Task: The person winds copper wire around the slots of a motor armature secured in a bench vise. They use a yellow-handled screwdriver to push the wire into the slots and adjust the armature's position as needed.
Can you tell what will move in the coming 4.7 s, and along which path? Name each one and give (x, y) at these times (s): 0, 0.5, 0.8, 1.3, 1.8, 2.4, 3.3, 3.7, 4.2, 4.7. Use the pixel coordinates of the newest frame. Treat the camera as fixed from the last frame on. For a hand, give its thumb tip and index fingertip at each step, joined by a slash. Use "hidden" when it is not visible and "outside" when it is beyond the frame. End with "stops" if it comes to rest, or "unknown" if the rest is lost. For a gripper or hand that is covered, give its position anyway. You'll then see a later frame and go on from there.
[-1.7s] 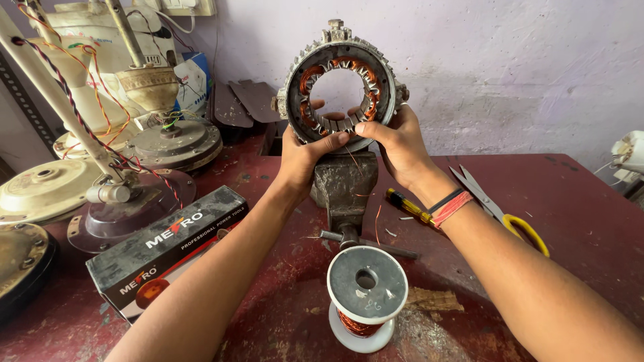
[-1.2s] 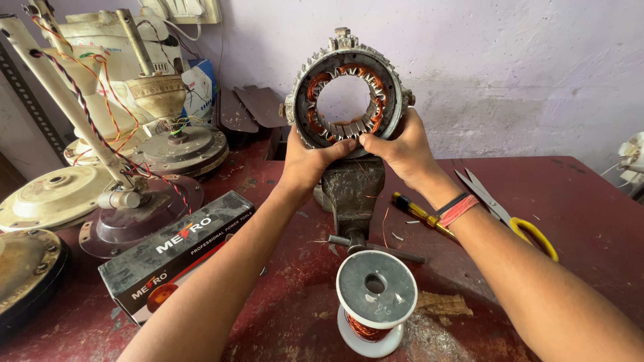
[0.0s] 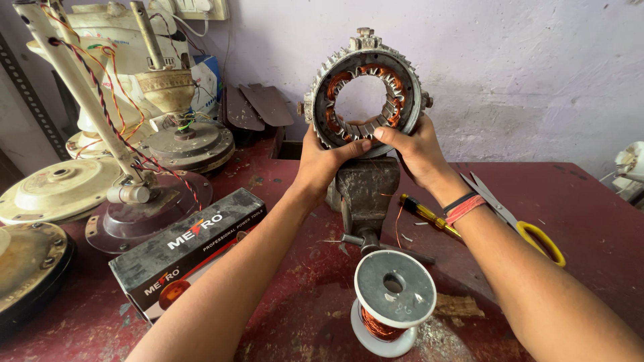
white spool of copper wire: (391, 303) (391, 303) (391, 303) (391, 303) (396, 322) (412, 327) (438, 336) stops
loose strand of copper wire: (399, 217) (398, 218) (394, 218) (400, 217) (388, 191) (393, 206) (442, 311) (441, 271) (422, 239) (430, 250)
left hand: (368, 145)/(352, 122) (349, 140)/(337, 110) (328, 134)/(297, 119) (385, 209)/(414, 206) (423, 271)/(418, 275) outside/(513, 351) (374, 195)/(386, 197) (406, 235)/(413, 237) (463, 316)/(474, 299) (308, 164)/(274, 151)
right hand: (380, 133)/(379, 119) (374, 137)/(377, 110) (371, 141)/(372, 116) (375, 141)/(372, 124) (376, 139)/(376, 123) (374, 140)/(374, 124) (376, 139)/(372, 125) (370, 140)/(370, 124) (372, 140)/(371, 119) (373, 144)/(369, 117)

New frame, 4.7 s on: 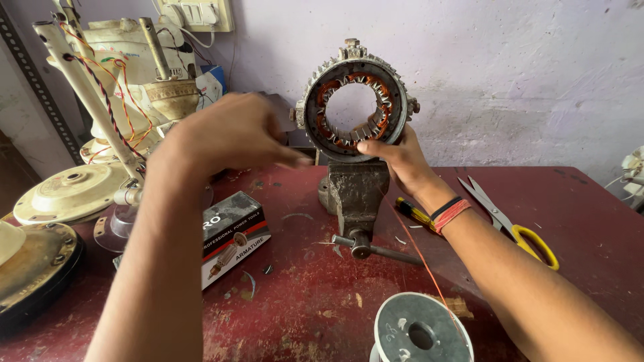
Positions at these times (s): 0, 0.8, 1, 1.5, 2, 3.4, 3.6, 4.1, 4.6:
loose strand of copper wire: (418, 251) (417, 250) (413, 250) (410, 253) (412, 257) (432, 275) stops
yellow-handled screwdriver: (425, 220) (425, 220) (425, 220) (425, 220) (425, 220) (425, 220) (425, 220) (449, 237) (444, 198)
left hand: (297, 167)/(268, 155) (360, 142)/(345, 124) (358, 143)/(333, 113) (358, 146)/(337, 118) (359, 147)/(345, 123) (259, 65)/(266, 70) (235, 62)/(240, 63) (321, 192)/(316, 130) (340, 221)/(318, 219)
right hand: (362, 149)/(360, 123) (369, 134)/(371, 119) (370, 134)/(374, 114) (371, 141)/(372, 124) (372, 132)/(371, 116) (473, 78)/(465, 79) (447, 100)/(445, 99) (429, 228)/(430, 214) (422, 180)/(427, 184)

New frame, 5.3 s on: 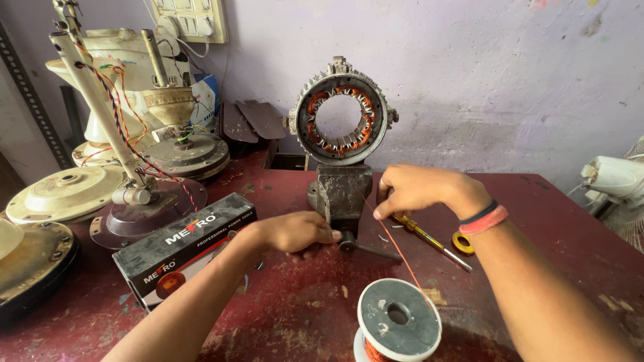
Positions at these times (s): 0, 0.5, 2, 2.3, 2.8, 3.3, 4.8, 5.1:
white spool of copper wire: (397, 323) (397, 323) (404, 317) (408, 319) (404, 319) (344, 310) (348, 298) (348, 298)
loose strand of copper wire: (399, 252) (399, 252) (408, 168) (404, 170) (438, 235) (420, 206) (448, 225) (448, 223)
metal vise handle bar: (362, 248) (327, 235) stops
left hand: (339, 233)/(317, 253) (300, 227)/(285, 244) outside/(412, 295) outside/(398, 325) outside/(401, 321) (305, 314)/(353, 287) (323, 165)/(336, 147) (324, 164)/(339, 147)
right hand: (382, 216)/(392, 211) (363, 256)/(370, 255) (421, 198)/(411, 216) (416, 205)/(404, 223) (441, 217)/(420, 241) (468, 237)/(436, 265) (368, 123)/(386, 100) (351, 126)/(364, 105)

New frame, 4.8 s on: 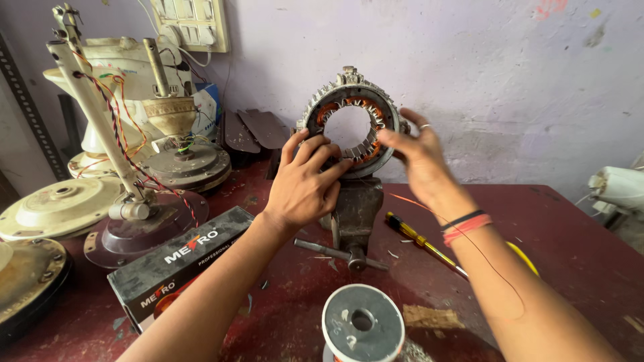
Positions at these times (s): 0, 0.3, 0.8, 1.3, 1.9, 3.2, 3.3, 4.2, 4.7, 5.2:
loose strand of copper wire: (483, 255) (486, 259) (478, 249) (465, 244) (473, 242) (444, 201) (444, 191) (460, 189) (455, 176) (402, 302)
left hand: (334, 181)/(348, 162) (335, 180)/(350, 162) (334, 180)/(350, 156) (338, 178)/(351, 162) (347, 172)/(355, 164) (348, 170)/(356, 163) (348, 170)/(357, 163) (358, 165)/(351, 165) stops
right hand: (381, 137)/(398, 111) (363, 139)/(376, 117) (365, 157)/(362, 139) (361, 157)/(364, 137) (362, 162)/(364, 143) (364, 173)/(366, 169) (369, 169)/(372, 167) (386, 156)/(389, 159) (383, 140)/(383, 136) (362, 133)/(363, 126)

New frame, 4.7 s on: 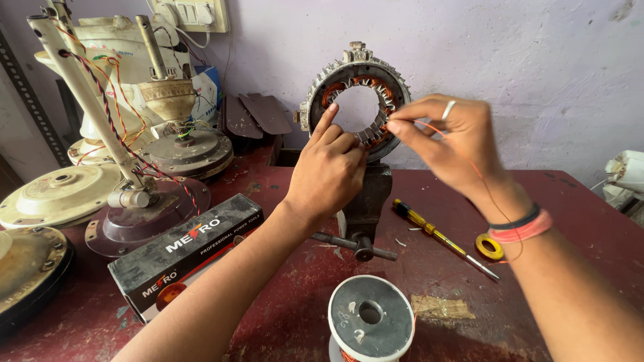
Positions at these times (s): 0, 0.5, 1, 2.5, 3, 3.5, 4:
loose strand of copper wire: (471, 163) (413, 295) (460, 175) (421, 184) (441, 196) (367, 139) (398, 290)
left hand: (364, 153)/(358, 159) (366, 152)/(363, 153) (361, 150)/(358, 155) (360, 147)/(370, 120) (360, 152)/(369, 118) (281, 116)/(290, 105) (270, 99)/(334, 111)
right hand: (393, 125)/(393, 121) (370, 118)/(372, 110) (387, 127)/(391, 122) (429, 96)/(416, 102) (383, 155)/(383, 152) (360, 159)/(357, 156) (362, 170)/(361, 164)

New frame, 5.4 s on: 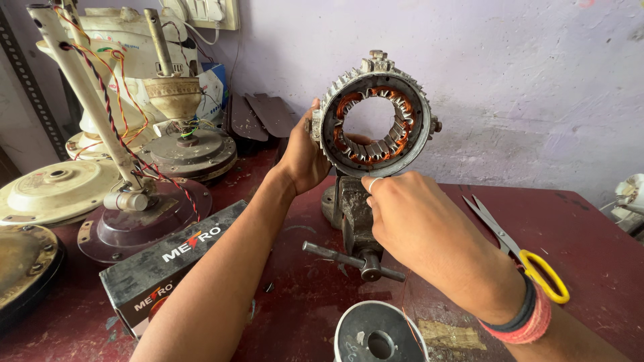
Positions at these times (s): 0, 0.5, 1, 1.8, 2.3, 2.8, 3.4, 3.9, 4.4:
loose strand of copper wire: (408, 299) (409, 279) (382, 191) (383, 189) (397, 206) (398, 207) (408, 212) (406, 214) (395, 213)
left hand: (314, 98)/(357, 109) (317, 103)/(354, 112) (316, 106)/(361, 125) (325, 112)/(359, 120) (331, 127)/(369, 134) (327, 129)/(358, 134) (359, 162)/(355, 117) (375, 155)/(362, 138) (372, 161)/(357, 138)
right hand: (382, 201)/(376, 200) (382, 208)/(388, 211) (402, 212)/(404, 218) (406, 219)/(410, 225) (418, 121)/(447, 95) (379, 158)/(386, 122) (384, 160)/(379, 143) (383, 151)/(386, 134) (385, 160)/(383, 137)

